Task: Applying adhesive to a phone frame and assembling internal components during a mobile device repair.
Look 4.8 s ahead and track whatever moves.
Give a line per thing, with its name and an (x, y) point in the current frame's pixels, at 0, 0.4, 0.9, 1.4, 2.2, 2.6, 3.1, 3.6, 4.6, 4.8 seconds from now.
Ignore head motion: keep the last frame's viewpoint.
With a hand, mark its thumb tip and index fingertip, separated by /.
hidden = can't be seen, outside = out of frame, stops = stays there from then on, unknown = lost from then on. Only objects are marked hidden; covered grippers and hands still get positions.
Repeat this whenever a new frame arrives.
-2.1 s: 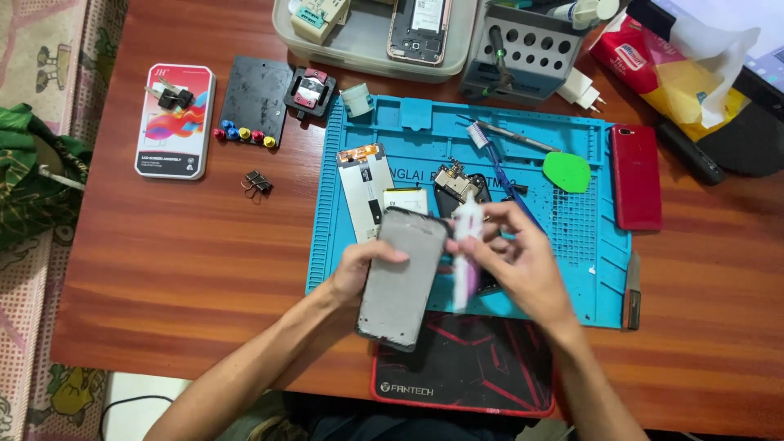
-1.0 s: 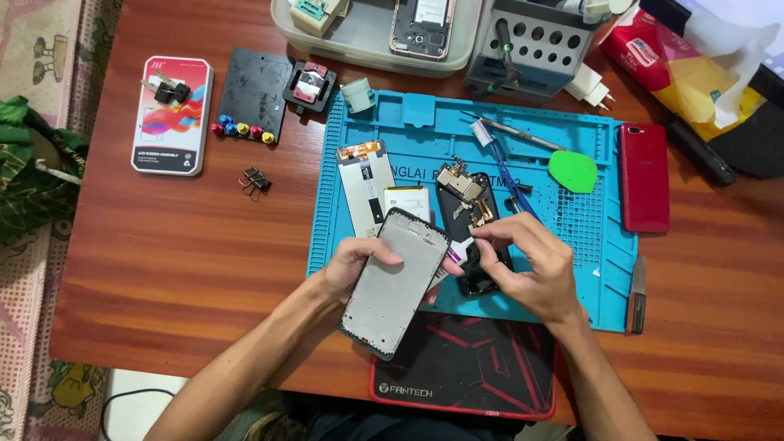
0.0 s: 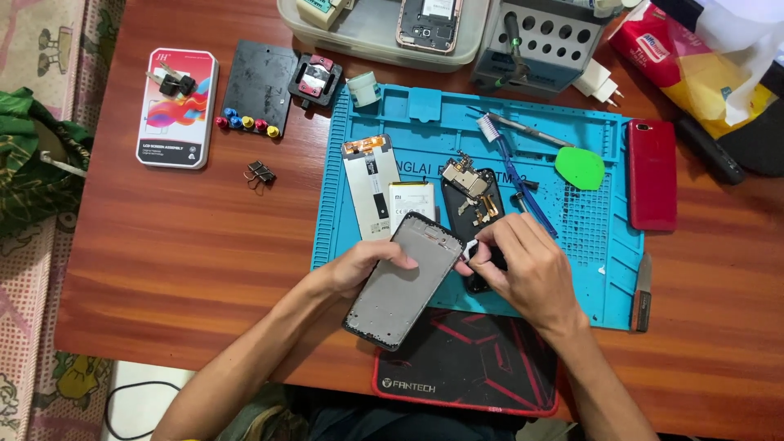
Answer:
left hand: (423, 259)/(435, 258) (427, 259)/(450, 254) (416, 252)/(443, 252) (414, 249)/(451, 251) (421, 255)/(447, 251) (420, 258)/(440, 254) (430, 258)/(446, 257) (421, 250)/(439, 252) stops
right hand: (483, 239)/(482, 244) (492, 243)/(490, 245) (564, 201)/(553, 235) (555, 198)/(551, 189) (494, 241)/(487, 234) (481, 241)/(477, 241) (477, 246)/(482, 251) (488, 241)/(486, 244) (478, 242)/(477, 238) (477, 243)/(472, 243)

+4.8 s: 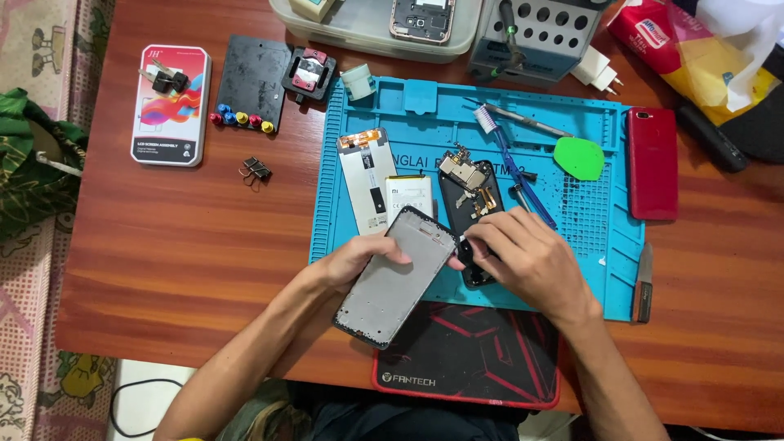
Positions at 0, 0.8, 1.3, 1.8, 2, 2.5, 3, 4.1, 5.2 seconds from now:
gray phone frame with black rim: (394, 278) (389, 277) (386, 271) (384, 271) (385, 271) (392, 269) (380, 240) (384, 233) (384, 233)
white and purple glue tube: (458, 249) (450, 255) (442, 251) (440, 250) (442, 247) (438, 231) (418, 270) stops
left hand: (413, 259)/(436, 244) (409, 246)/(429, 244) (392, 234)/(455, 243) (385, 239)/(446, 238) (395, 244)/(444, 234) (416, 268)/(434, 238) (397, 225)/(404, 220) (453, 264)/(452, 250) (439, 262)/(440, 257)
right hand: (473, 234)/(469, 234) (480, 232)/(479, 230) (503, 238)/(501, 246) (497, 227)/(488, 225) (487, 239)/(491, 229) (482, 240)/(491, 226) (478, 238)/(487, 224) (460, 250)/(474, 240) (462, 254)/(475, 238)

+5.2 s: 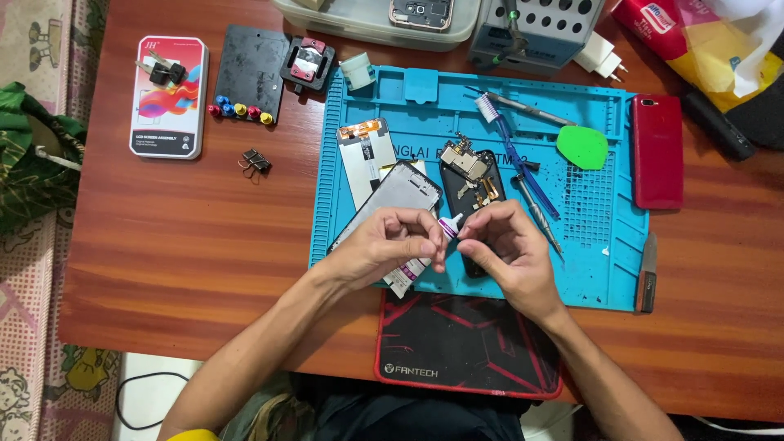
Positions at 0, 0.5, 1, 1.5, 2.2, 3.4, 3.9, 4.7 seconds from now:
gray phone frame with black rim: (383, 220) (383, 220) (383, 220) (405, 226) (407, 234) (416, 291) (424, 296) (427, 297)
white and purple glue tube: (416, 263) (416, 263) (413, 262) (450, 243) (436, 251) (431, 227) (432, 236) (426, 239)
left hand: (440, 251)/(441, 247) (402, 210)/(383, 209) (332, 153)/(319, 180) (382, 182)/(378, 170) (426, 222)/(400, 185) (447, 263)/(446, 237) (446, 271)/(450, 245) (448, 273)/(449, 239)
right hand: (463, 244)/(476, 227) (473, 230)/(479, 223) (435, 250)/(423, 237) (474, 239)/(446, 235) (460, 245)/(433, 237) (463, 233)/(452, 227) (451, 220)/(481, 251) (462, 230)/(459, 230)

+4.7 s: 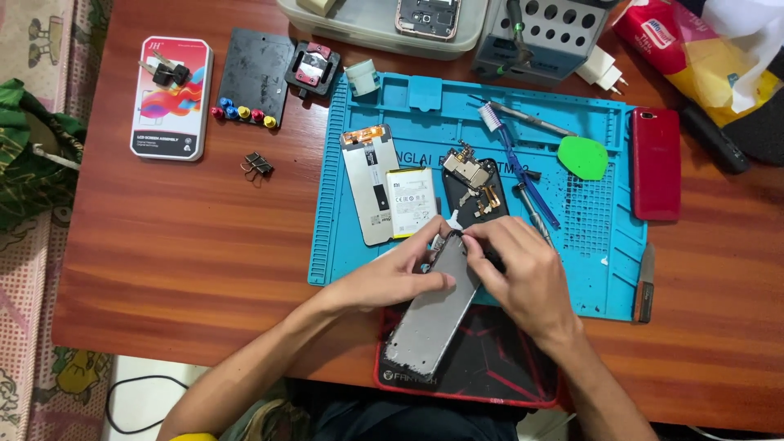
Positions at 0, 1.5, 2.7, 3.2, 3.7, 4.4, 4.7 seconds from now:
gray phone frame with black rim: (431, 306) (409, 269) (403, 268) (406, 272) (421, 273) (433, 279) (437, 289)
white and purple glue tube: (432, 249) (441, 288) (547, 223) (498, 239) stops
left hand: (452, 282)/(452, 248) (420, 236)/(437, 207) (398, 208)/(453, 214) (412, 208)/(458, 230) (411, 225)/(449, 203) (400, 210)/(437, 191) (358, 212)/(385, 197)
right hand: (466, 239)/(463, 239) (589, 180)/(589, 210) (525, 227)/(568, 207) (508, 230)/(494, 221) (508, 237)/(499, 226) stops

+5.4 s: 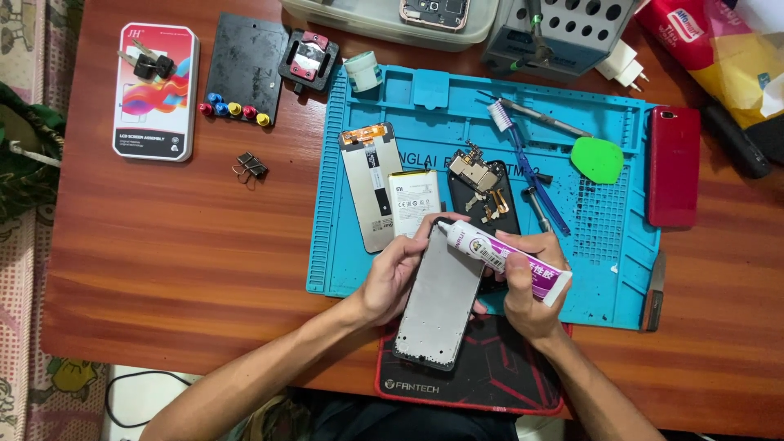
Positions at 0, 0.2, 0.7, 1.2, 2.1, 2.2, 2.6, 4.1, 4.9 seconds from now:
gray phone frame with black rim: (439, 294) (439, 294) (442, 296) (442, 296) (480, 305) (488, 282) (475, 257) (471, 270) (471, 270)
white and purple glue tube: (505, 257) (506, 257) (506, 260) (507, 260) (588, 211) (591, 205) (531, 234) (496, 259) (494, 260)
left hand: (415, 249)/(463, 216) (416, 253)/(464, 217) (421, 256)/(470, 218) (420, 254)/(467, 218) (456, 280)/(433, 245) (451, 276)/(434, 238) (447, 262)/(440, 197) (418, 220)/(450, 214) (415, 220)/(451, 216)
right hand: (519, 251)/(505, 239) (520, 248)/(507, 239) (519, 250)/(505, 242) (519, 252)/(506, 242) (617, 220)/(593, 206) (608, 216)/(598, 196) (531, 249)/(530, 226) (498, 260)/(494, 240) (496, 264)/(489, 247)

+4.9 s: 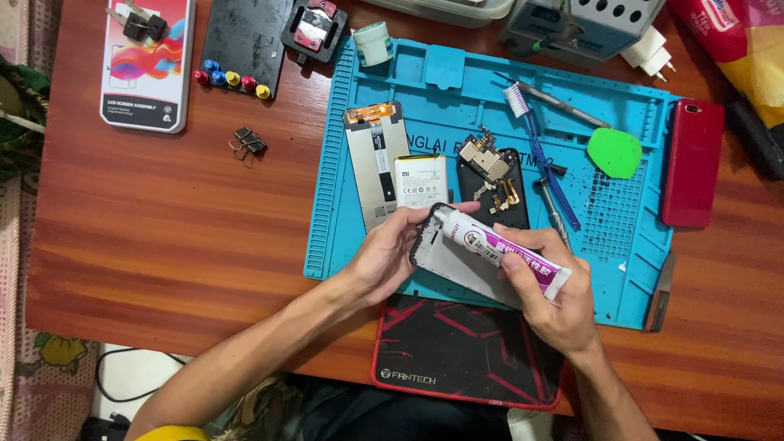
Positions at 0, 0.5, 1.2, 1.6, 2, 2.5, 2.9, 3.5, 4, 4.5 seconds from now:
right hand: (506, 255)/(499, 237) (506, 256)/(499, 238) (509, 257)/(503, 242) (507, 260)/(502, 244) (507, 260)/(501, 244) (508, 258)/(501, 244) (507, 261)/(499, 247) (502, 264)/(497, 249) stops

